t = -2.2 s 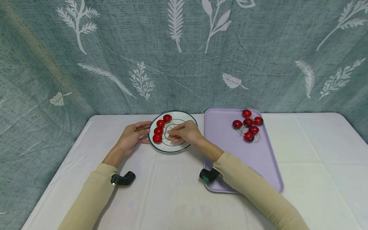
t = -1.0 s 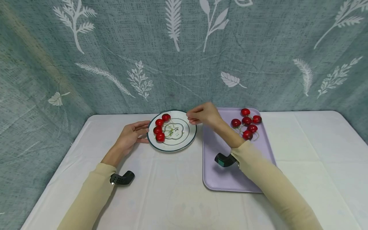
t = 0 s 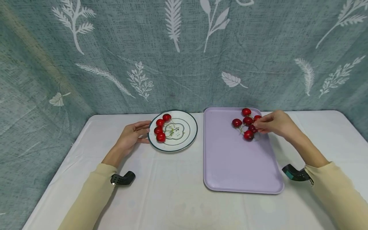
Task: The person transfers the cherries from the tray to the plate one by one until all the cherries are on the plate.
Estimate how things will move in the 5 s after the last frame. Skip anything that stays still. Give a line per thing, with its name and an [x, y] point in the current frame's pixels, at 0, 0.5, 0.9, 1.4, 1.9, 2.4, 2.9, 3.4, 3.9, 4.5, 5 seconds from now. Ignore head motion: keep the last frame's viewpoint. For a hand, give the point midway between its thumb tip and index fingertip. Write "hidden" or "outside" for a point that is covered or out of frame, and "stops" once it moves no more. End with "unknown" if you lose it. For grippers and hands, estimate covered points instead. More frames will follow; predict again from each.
red cherry: [252, 128] [252, 128] [253, 129] [254, 131] [247, 125] [227, 127] [205, 132] [189, 136] [177, 143] [166, 144] [170, 142]
right hand: [244, 124] [250, 135] [248, 138] [253, 134] [246, 123] [227, 120] [205, 125] [188, 127] [173, 136] [164, 140] [169, 134]

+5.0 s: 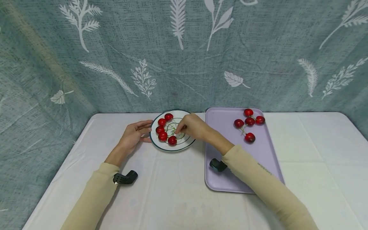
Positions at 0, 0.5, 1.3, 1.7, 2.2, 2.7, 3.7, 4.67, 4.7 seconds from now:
right hand: [172, 132] [174, 127] [177, 134] [173, 138] [169, 138] [169, 138] [206, 118] [236, 133] [236, 134]

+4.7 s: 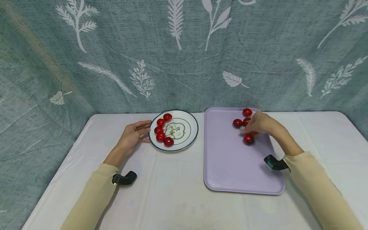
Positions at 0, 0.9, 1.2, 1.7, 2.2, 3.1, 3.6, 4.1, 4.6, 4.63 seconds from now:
red cherry: [248, 139] [245, 138] [230, 135] [213, 133] [192, 136] [179, 140] [179, 139] [182, 138] stops
right hand: [235, 134] [234, 131] [220, 127] [204, 125] [186, 128] [172, 134] [172, 133] [179, 127] [203, 121] [205, 120]

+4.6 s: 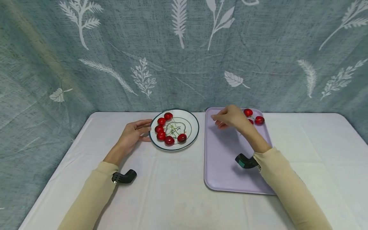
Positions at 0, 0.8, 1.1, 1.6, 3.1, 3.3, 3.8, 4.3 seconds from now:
red cherry: [251, 122] [251, 122] [251, 122] [248, 121] [241, 131] [237, 131] [218, 127] [197, 129]
right hand: [205, 120] [234, 121] [237, 131] [235, 133] [231, 118] [224, 119] [201, 119] [185, 118]

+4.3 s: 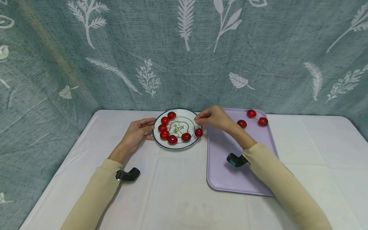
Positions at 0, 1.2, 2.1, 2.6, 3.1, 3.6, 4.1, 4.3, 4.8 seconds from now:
red cherry: [199, 132] [188, 134] stops
red cherry: [242, 124] [242, 124] [242, 124] [242, 124] [242, 124] [242, 124] [241, 127] [241, 128] [233, 128]
right hand: [188, 121] [175, 127] [179, 118] [199, 122] [230, 126] [237, 134] [235, 134] [233, 131] [229, 122]

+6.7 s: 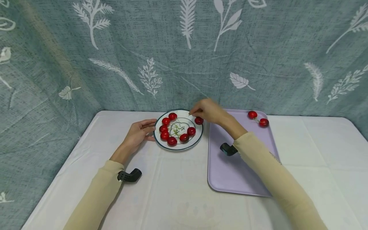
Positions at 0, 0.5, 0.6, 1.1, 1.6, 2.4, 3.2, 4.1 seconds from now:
red cherry: [199, 120] [194, 125] stops
right hand: [184, 115] [178, 122] [177, 122] [175, 125] [179, 117] [216, 108] [249, 112] [246, 121]

